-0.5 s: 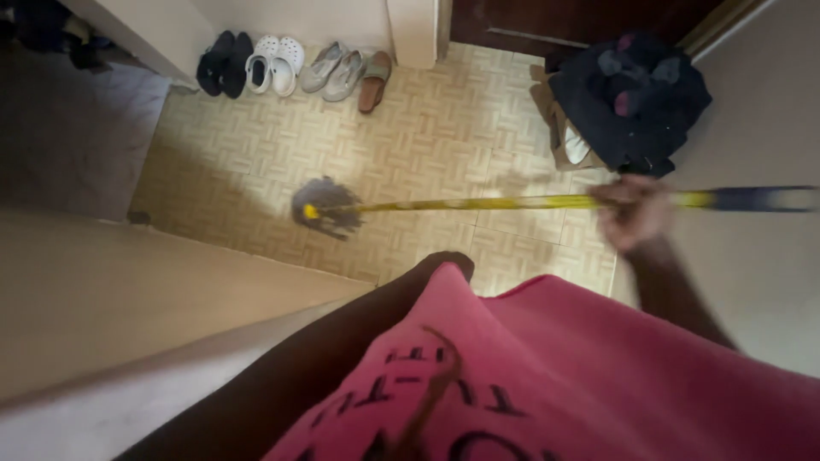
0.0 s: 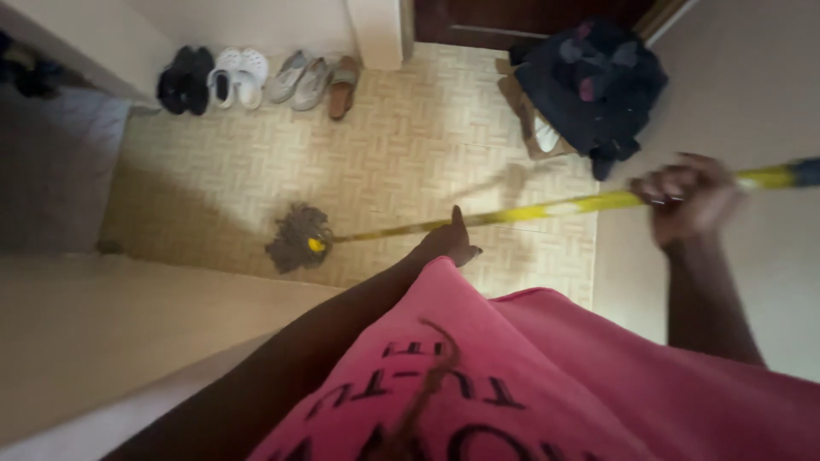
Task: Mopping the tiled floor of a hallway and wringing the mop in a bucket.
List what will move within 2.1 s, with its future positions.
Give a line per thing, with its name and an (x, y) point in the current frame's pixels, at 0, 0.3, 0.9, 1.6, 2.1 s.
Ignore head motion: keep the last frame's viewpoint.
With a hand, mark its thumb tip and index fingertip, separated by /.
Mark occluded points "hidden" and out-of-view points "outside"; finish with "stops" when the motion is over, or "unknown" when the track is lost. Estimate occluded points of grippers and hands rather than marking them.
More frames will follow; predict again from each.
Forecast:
string mop with yellow handle: (512, 214) (540, 250) (485, 210) (655, 175) (671, 191)
left hand: (480, 251)/(451, 208) (485, 274)/(473, 264) (480, 245)/(440, 209) (617, 184)/(585, 158) (631, 201)/(619, 192)
right hand: (701, 158)/(700, 187) outside/(813, 249) (587, 159)/(589, 177) outside/(819, 200) outside

